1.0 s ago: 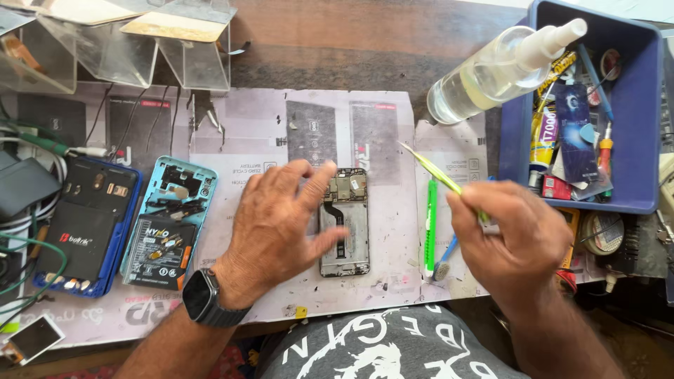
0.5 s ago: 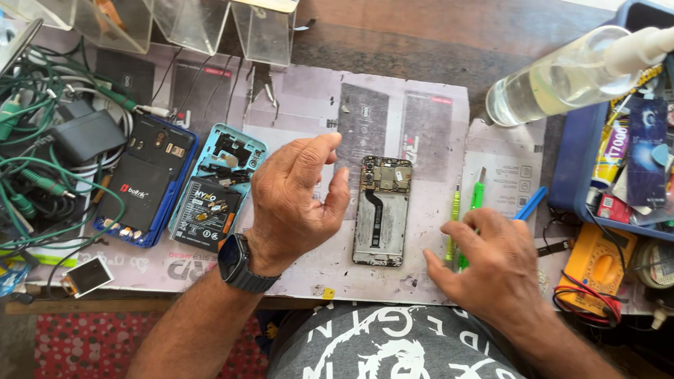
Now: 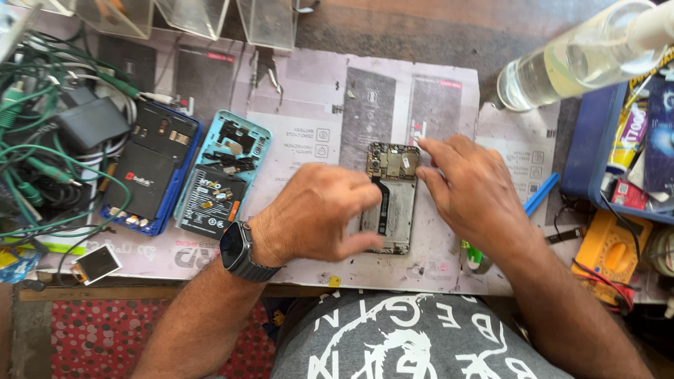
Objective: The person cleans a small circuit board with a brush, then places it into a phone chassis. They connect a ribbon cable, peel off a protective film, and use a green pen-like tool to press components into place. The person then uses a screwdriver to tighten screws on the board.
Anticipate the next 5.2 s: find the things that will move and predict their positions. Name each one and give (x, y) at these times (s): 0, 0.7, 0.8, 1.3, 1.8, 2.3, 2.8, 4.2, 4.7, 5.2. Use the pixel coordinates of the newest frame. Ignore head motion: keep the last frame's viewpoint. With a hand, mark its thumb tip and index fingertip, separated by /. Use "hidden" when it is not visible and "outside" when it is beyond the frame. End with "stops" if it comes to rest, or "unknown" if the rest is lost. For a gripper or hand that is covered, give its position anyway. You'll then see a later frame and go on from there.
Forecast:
opened phone chassis: (391, 198) (393, 200) (394, 200) (394, 180) (373, 179) (380, 174) (378, 172) (384, 166) (391, 171) (391, 171)
left hand: (373, 239)/(356, 211) (368, 257)/(358, 224) (368, 257)/(358, 224) (384, 194)/(384, 151) (376, 181)/(371, 149) (369, 175)/(364, 134) (363, 176)/(361, 130) (369, 170)/(348, 118) (375, 206)/(363, 195) (343, 278)/(318, 269)
right hand: (422, 172)/(421, 143) (414, 170)/(418, 149) (413, 167)/(415, 147) (440, 150)/(438, 129) (443, 213)/(461, 187) (462, 200)/(476, 184) (425, 212)/(430, 202) (415, 207)/(421, 194) (386, 162)/(391, 145) (230, 197)/(228, 187)

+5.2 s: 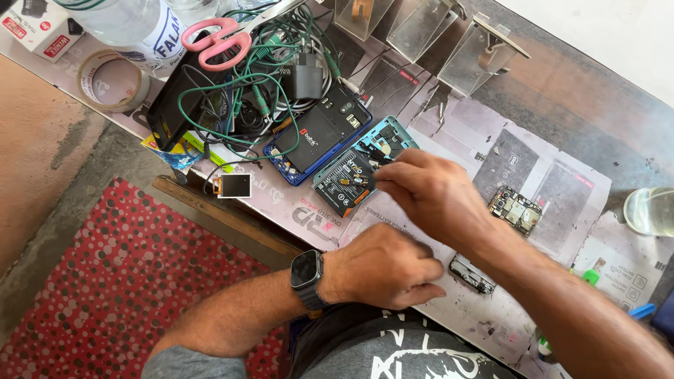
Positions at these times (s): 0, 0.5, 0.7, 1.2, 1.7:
small circuit board: (356, 181) (352, 179) (396, 192) (524, 230) (549, 235)
left hand: (438, 299)/(417, 280) (427, 294)/(411, 276) (434, 276)/(422, 261) (524, 238)/(541, 217) (574, 245)/(586, 236)
right hand: (380, 185)/(380, 177) (356, 183)/(360, 174) (384, 182)/(387, 175) (557, 252)/(555, 242) outside

